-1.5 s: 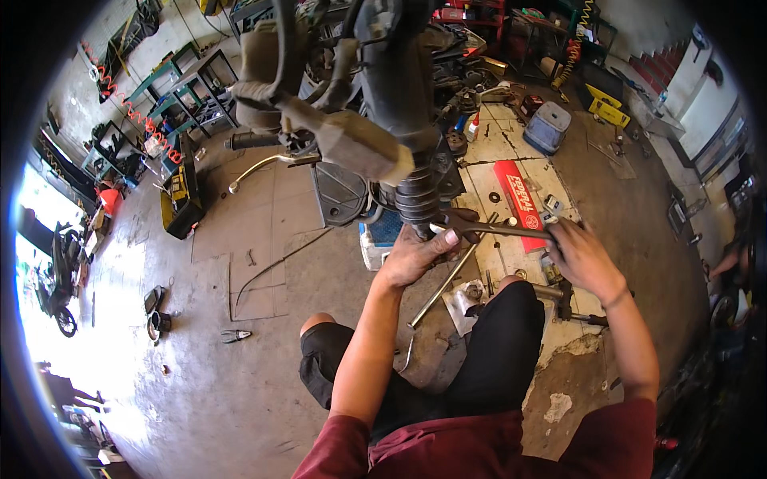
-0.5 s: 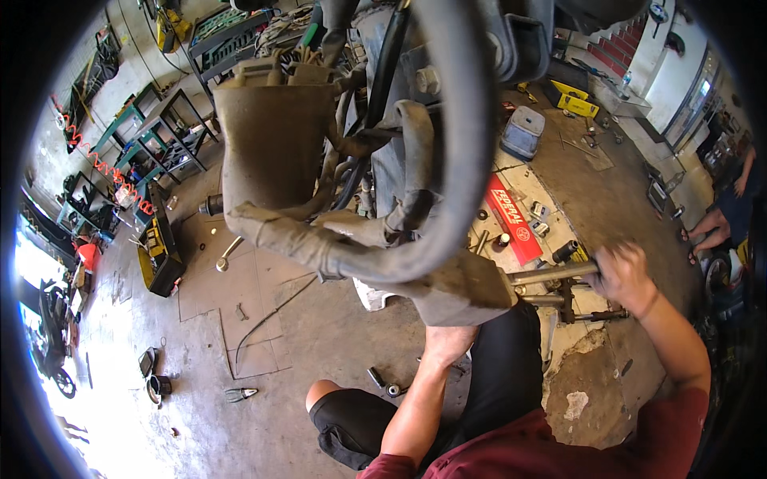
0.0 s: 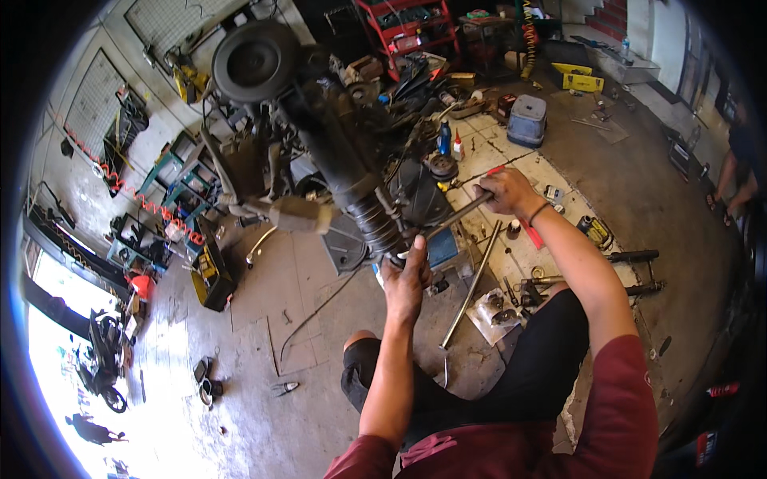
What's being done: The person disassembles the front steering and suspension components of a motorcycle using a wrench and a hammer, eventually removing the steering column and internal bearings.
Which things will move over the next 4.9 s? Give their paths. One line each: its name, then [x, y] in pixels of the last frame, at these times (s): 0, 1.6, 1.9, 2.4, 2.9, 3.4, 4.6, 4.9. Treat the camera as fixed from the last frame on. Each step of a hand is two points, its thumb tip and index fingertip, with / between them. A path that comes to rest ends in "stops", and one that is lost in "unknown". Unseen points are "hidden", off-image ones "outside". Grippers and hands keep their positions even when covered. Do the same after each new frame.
large steel combination wrench: [453, 218] [569, 266] [593, 207] [510, 199] [472, 211] [508, 257] [536, 264] [495, 267]
left hand: [418, 240]/[417, 247] [461, 254]/[462, 224] [465, 245]/[461, 217] [452, 239]/[442, 226] [425, 229]/[433, 211] [401, 247]/[442, 225] [370, 235]/[428, 218] [389, 230]/[432, 212]
right hand: [482, 192]/[487, 191] [621, 304]/[628, 281] [602, 210]/[604, 191] [514, 184]/[506, 179] [507, 213]/[508, 203] [564, 278]/[575, 265] [579, 293]/[587, 261] [581, 313]/[586, 278]

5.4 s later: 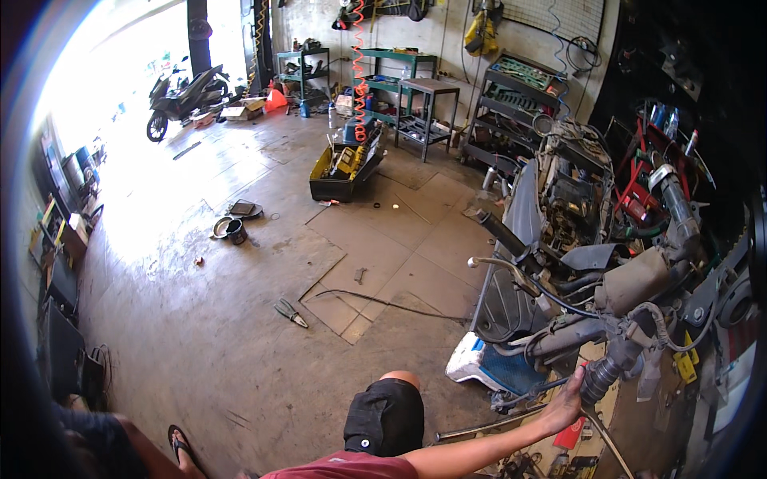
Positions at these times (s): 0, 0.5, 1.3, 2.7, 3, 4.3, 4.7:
large steel combination wrench: [609, 441] [607, 433] [591, 419] [585, 387] hidden hidden hidden
left hand: [579, 369]/[594, 375] [607, 390]/[575, 369] [593, 383]/[572, 368] [590, 355]/[577, 343] [582, 347]/[561, 328] [595, 326]/[566, 305] [587, 299]/[558, 281]
right hand: [626, 478]/[638, 475] [606, 456]/[625, 449] [603, 433]/[613, 437] [592, 398]/[599, 402] [584, 393]/[597, 394] unknown

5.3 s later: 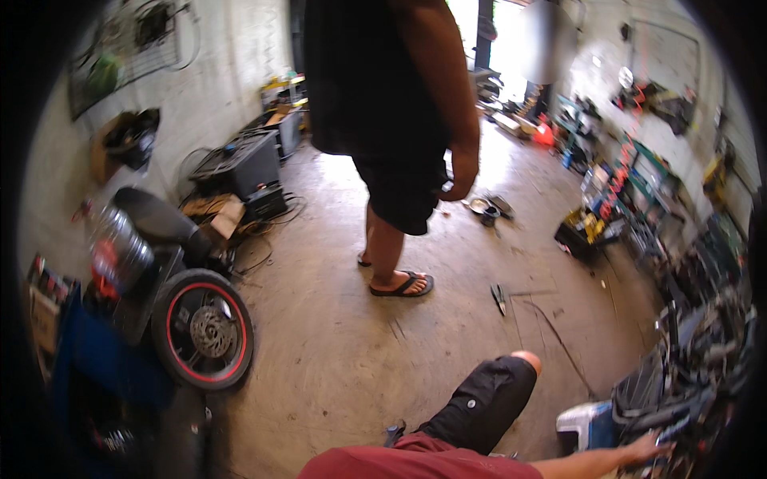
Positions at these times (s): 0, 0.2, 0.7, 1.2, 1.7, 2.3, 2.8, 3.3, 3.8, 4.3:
left hand: [670, 443]/[666, 425] [667, 466]/[663, 455] [659, 461]/[659, 452] [655, 444]/[650, 447] [634, 438]/[638, 436] [651, 465]/[655, 444] [643, 472]/[655, 435] [652, 465]/[660, 429] [658, 454]/[657, 440] [655, 469]/[656, 455]

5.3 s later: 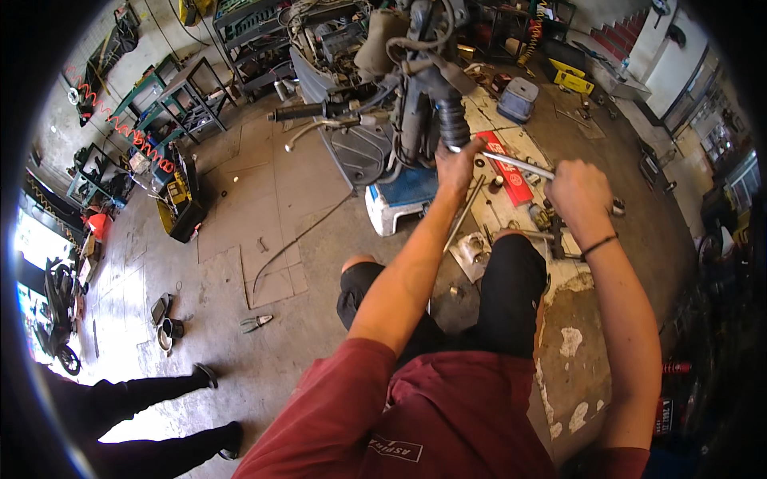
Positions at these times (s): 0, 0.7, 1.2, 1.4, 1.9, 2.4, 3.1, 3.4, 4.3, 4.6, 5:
large steel combination wrench: [533, 169] [519, 168] [475, 163] [501, 162] [534, 171] [532, 172] [519, 158] [492, 148] [490, 147] [518, 144] [554, 154]
left hand: [479, 138]/[465, 137] [478, 158]/[462, 156] [467, 163]/[453, 162] [479, 163]/[457, 157] [488, 172]/[431, 152] [478, 158]/[446, 149] [498, 157]/[463, 151] [481, 152]/[448, 149] [483, 149]/[431, 146] [492, 146]/[451, 143] [497, 157]/[436, 140]
right hand: [560, 179]/[564, 184] [545, 171]/[550, 164] [496, 158]/[498, 152] [529, 160]/[530, 156] [573, 184]/[578, 177] [567, 185]/[573, 178] [533, 140]/[538, 142] [507, 135]/[510, 136] [508, 142]/[510, 137] [543, 143]/[543, 137] [593, 162]/[594, 157]

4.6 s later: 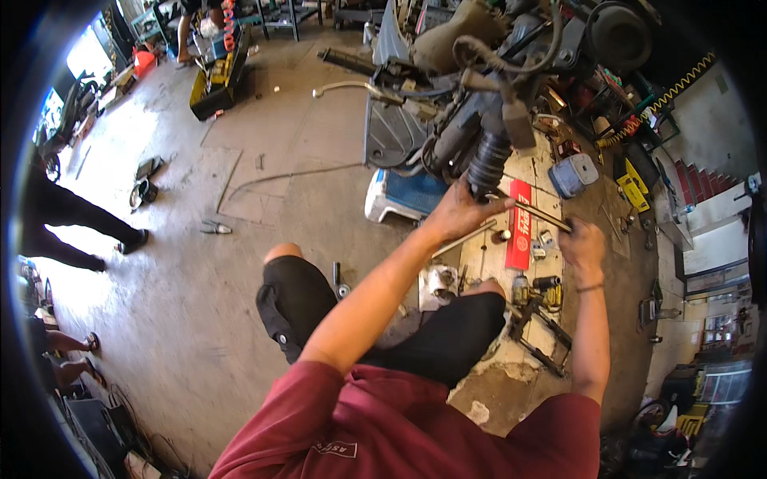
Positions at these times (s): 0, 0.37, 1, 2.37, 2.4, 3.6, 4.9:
large steel combination wrench: [542, 214] [567, 248] [547, 261] [544, 235] [542, 235] [529, 233] [514, 260]
left hand: [510, 203]/[475, 172] [507, 217]/[462, 161] [503, 210]/[495, 188] [510, 197]/[493, 185] [508, 198]/[491, 189] [508, 199]/[490, 198] [501, 204]/[485, 210]
right hand: [565, 230]/[569, 224] [600, 283]/[604, 278] [566, 296]/[575, 291] [585, 273]/[599, 270] [583, 273]/[597, 272] [568, 263]/[574, 253] [545, 301]/[554, 307]

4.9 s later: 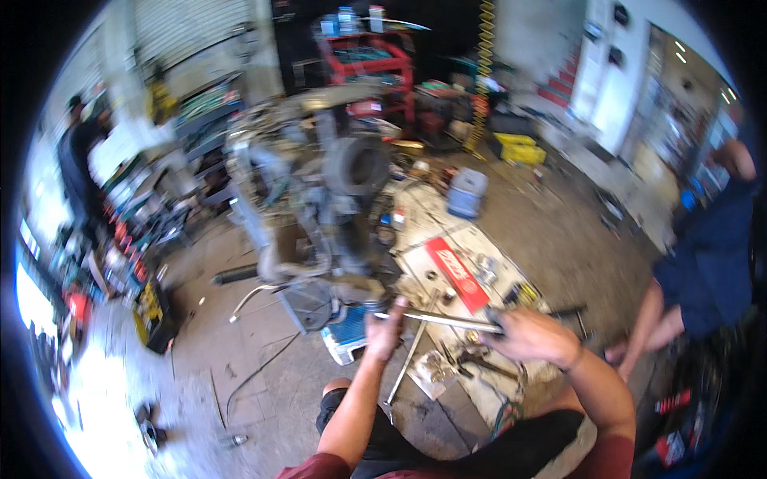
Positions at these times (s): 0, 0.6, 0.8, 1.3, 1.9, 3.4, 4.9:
large steel combination wrench: [449, 320] [449, 322] [456, 323] [448, 346] [339, 348] [423, 362] [423, 362]
left hand: [402, 298]/[396, 309] [401, 299]/[390, 291] [407, 307]/[406, 295] [398, 299]/[381, 293] [374, 316]/[401, 322] [301, 308]/[294, 290] [357, 303]/[318, 279]
right hand: [488, 334]/[501, 327] [490, 338]/[489, 345] [493, 340]/[498, 346] [467, 376]/[472, 385] [304, 354]/[301, 357] [381, 327]/[377, 316] [387, 294]/[364, 292]

